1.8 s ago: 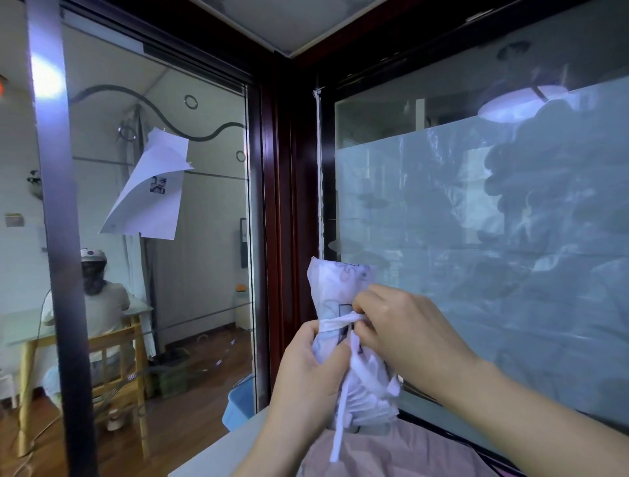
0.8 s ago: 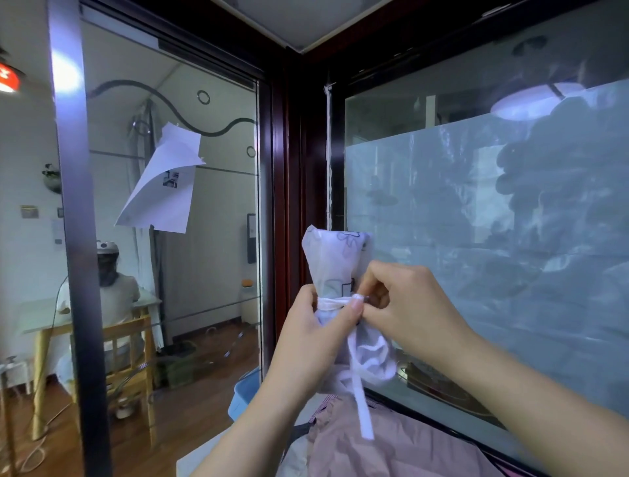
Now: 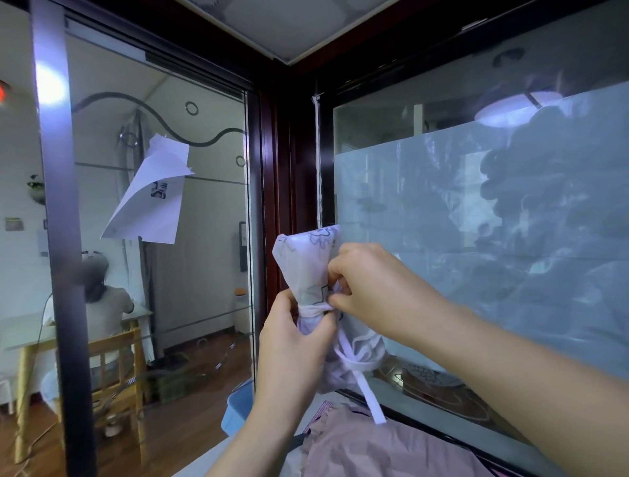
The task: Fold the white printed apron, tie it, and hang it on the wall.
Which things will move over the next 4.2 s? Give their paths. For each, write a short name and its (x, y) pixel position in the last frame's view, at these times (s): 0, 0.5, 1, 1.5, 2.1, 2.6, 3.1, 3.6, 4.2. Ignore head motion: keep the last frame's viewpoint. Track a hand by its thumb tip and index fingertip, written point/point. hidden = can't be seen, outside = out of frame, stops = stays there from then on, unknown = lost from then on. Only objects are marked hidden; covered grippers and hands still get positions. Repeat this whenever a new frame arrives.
white printed apron: (322, 313) (324, 312) (318, 310) (327, 314) (321, 339) (322, 347) (315, 349) (309, 348) (400, 303)
left hand: (333, 306)/(324, 305) (332, 304)/(320, 294) (335, 302)/(319, 297) (334, 309)/(320, 306) (324, 337)/(323, 326) (327, 335)/(326, 329) (308, 341)/(322, 330) (318, 342)/(329, 333) (395, 289)/(412, 292)
right hand: (330, 286)/(335, 289) (328, 295)/(345, 301) (333, 282)/(337, 280) (343, 290)/(352, 298) (383, 267)/(371, 280) (335, 310)/(341, 323) (338, 308)/(333, 318) (308, 386)/(319, 376) (465, 293)/(470, 299)

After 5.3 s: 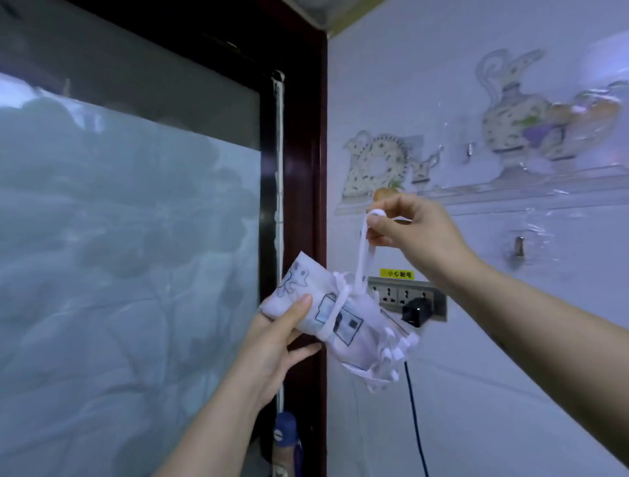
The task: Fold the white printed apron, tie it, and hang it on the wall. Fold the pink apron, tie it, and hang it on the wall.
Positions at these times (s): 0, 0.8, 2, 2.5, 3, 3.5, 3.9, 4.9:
white printed apron: (341, 319) (521, 306) (552, 368) hidden hidden hidden hidden hidden
left hand: (318, 302)/(314, 289) (477, 291)/(472, 287) (463, 349)/(454, 337) outside unknown
right hand: (367, 215)/(367, 220) (533, 210)/(538, 207) (467, 323)/(458, 317) outside outside outside outside unknown

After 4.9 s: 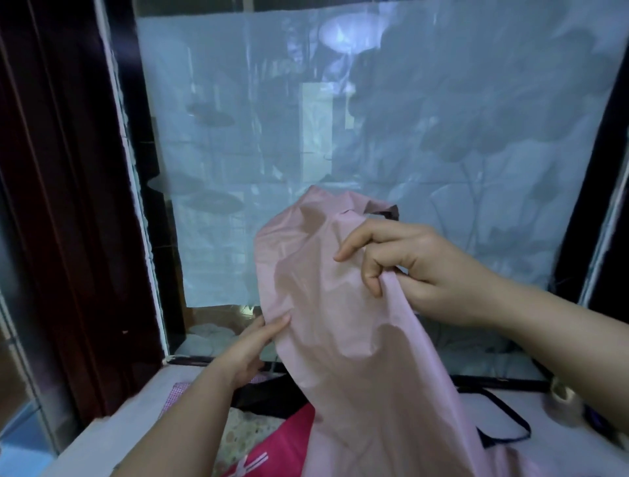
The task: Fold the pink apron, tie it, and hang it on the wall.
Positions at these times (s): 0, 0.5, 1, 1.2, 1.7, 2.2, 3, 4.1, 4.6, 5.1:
pink apron: (354, 339) (300, 329) (210, 283) (176, 299) (208, 316) (266, 334) (213, 331) (263, 337) (232, 307) (248, 298)
left hand: (296, 313)/(293, 309) (225, 219)/(239, 219) (144, 119)/(178, 110) (83, 133)/(116, 139) (75, 170)/(87, 179) (134, 297)/(137, 284) (108, 207)/(116, 195) (147, 275)/(148, 254) (103, 184)/(118, 197) (119, 214)/(128, 214)
right hand: (372, 266)/(373, 293) (395, 256)/(381, 257) (301, 282)/(282, 298) (284, 267)/(287, 319) (288, 308)/(288, 308) (397, 245)/(394, 260) (350, 278)/(351, 284) (396, 249)/(392, 249) (380, 252)/(373, 246) (376, 216)/(376, 223)

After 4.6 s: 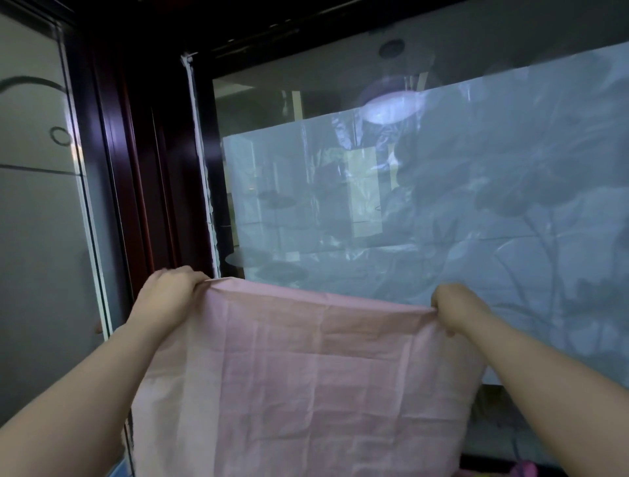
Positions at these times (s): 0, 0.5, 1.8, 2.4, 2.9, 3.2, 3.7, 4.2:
pink apron: (310, 384) (326, 376) (300, 443) outside outside outside outside outside
left hand: (204, 274)/(212, 281) (218, 300)/(220, 297) (158, 384)/(160, 392) outside outside outside outside outside
right hand: (447, 319)/(439, 311) (438, 282)/(440, 290) (383, 339)/(386, 339) outside outside outside unknown

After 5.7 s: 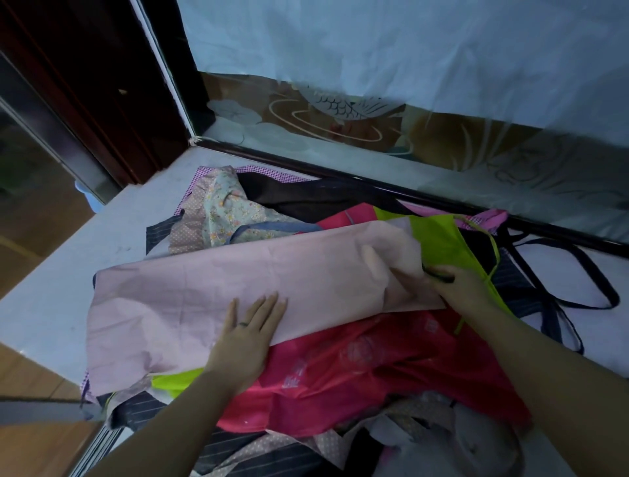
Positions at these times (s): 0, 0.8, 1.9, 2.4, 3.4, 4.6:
pink apron: (270, 293) (280, 294) (325, 306) (320, 314) (301, 331) (317, 325)
left hand: (258, 349)/(277, 306) (264, 340)/(277, 298) (234, 368)/(237, 345) (130, 409)/(146, 422) (162, 379)/(154, 341) (225, 280)/(226, 273)
right hand: (424, 279)/(426, 268) (454, 263)/(452, 273) (349, 394)/(322, 358) (331, 361)/(310, 349) (310, 323)/(310, 296) (397, 249)/(392, 251)

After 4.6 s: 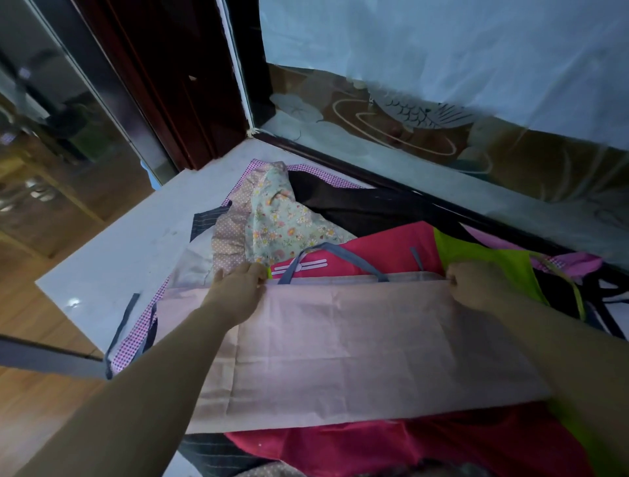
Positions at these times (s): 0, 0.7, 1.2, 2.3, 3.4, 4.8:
pink apron: (349, 349) (342, 348) (348, 368) (347, 357) (344, 358) (348, 346)
left hand: (261, 283)/(263, 275) (274, 279)/(273, 280) (291, 286)/(283, 295) (284, 448)/(303, 394) (190, 367)/(201, 355) (313, 399)/(312, 356)
right hand: (454, 282)/(447, 283) (368, 270)/(357, 237) (401, 302)/(403, 299) (381, 455)/(356, 398) (399, 337)/(404, 344) (382, 324)/(392, 323)

